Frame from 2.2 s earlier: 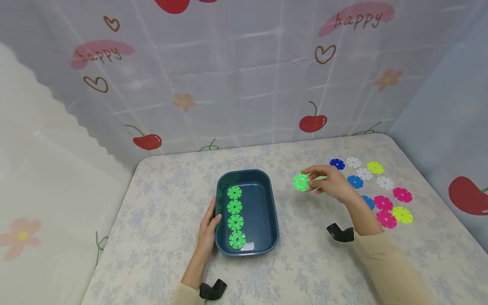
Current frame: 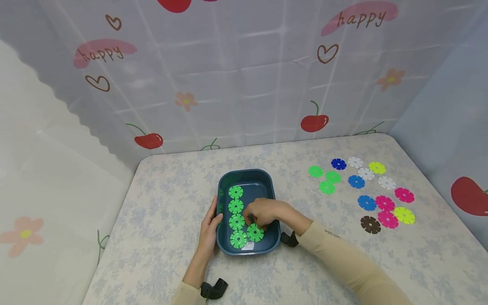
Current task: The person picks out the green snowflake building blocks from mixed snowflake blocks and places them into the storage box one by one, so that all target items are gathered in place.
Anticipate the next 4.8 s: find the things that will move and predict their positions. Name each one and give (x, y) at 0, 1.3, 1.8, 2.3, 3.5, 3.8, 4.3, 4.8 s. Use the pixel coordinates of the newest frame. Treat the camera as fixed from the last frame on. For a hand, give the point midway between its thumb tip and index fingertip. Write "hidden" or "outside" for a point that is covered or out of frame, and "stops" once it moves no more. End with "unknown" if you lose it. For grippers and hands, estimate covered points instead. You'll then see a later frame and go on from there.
right hand: (257, 228) (260, 229) (259, 227) (262, 214) (333, 182) (332, 184) (329, 188) (329, 187)

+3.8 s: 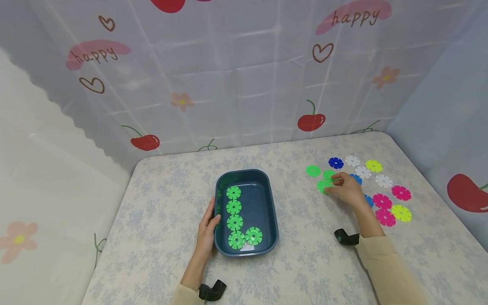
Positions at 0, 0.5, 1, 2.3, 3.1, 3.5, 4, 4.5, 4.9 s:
green snowflake block: (324, 186) (324, 186) (324, 186) (319, 181) (266, 184) (252, 205) (249, 212) (252, 216) (252, 217)
right hand: (330, 183) (327, 187) (326, 186) (328, 179) (272, 178) (254, 198) (250, 206) (253, 209) (254, 211)

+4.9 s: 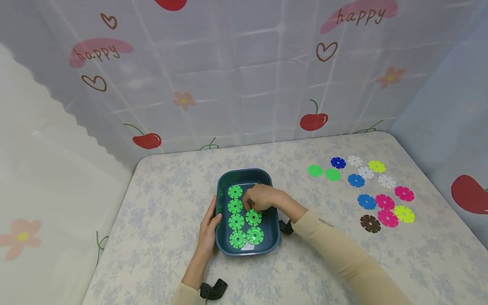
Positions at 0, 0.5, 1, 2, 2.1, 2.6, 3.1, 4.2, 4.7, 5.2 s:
right hand: (256, 210) (256, 212) (256, 213) (251, 203) (253, 198) (295, 166) (335, 155) (336, 173) stops

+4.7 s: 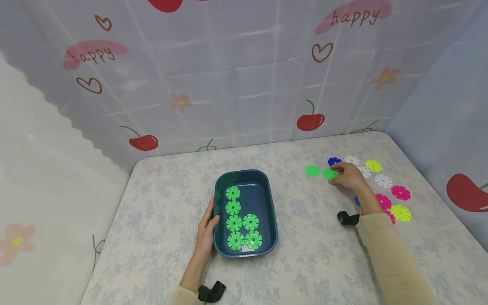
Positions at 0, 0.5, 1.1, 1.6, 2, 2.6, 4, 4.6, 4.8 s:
green snowflake block: (330, 174) (330, 172) (324, 166) (290, 168) (257, 181) (245, 195) (249, 204) stops
right hand: (332, 174) (334, 172) (330, 163) (294, 163) (261, 176) (246, 189) (250, 199) stops

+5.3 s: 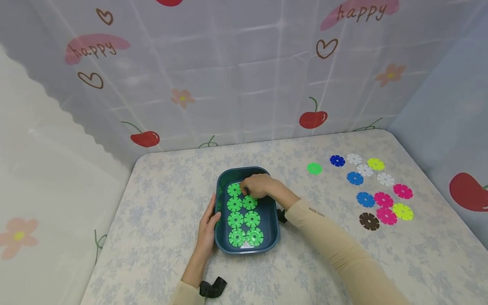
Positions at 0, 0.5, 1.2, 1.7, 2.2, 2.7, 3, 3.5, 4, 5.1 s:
green snowflake block: (315, 169) (315, 169) (315, 169) (315, 169) (315, 169) (315, 168) (315, 168) (315, 167) (308, 162) (251, 175)
right hand: (251, 195) (249, 188) (304, 153) (324, 154) (323, 160) (318, 166) (318, 167) (320, 165) (314, 159) (254, 169)

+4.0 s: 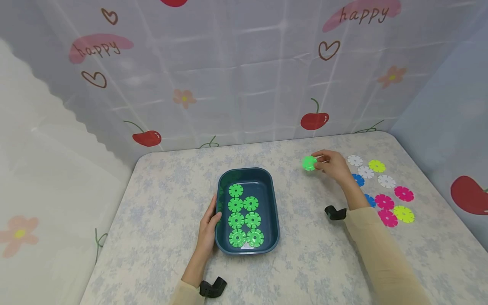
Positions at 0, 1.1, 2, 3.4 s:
green snowflake block: (310, 163) (252, 175) (248, 183) (248, 188)
right hand: (315, 160) (255, 169) (249, 176) (249, 179)

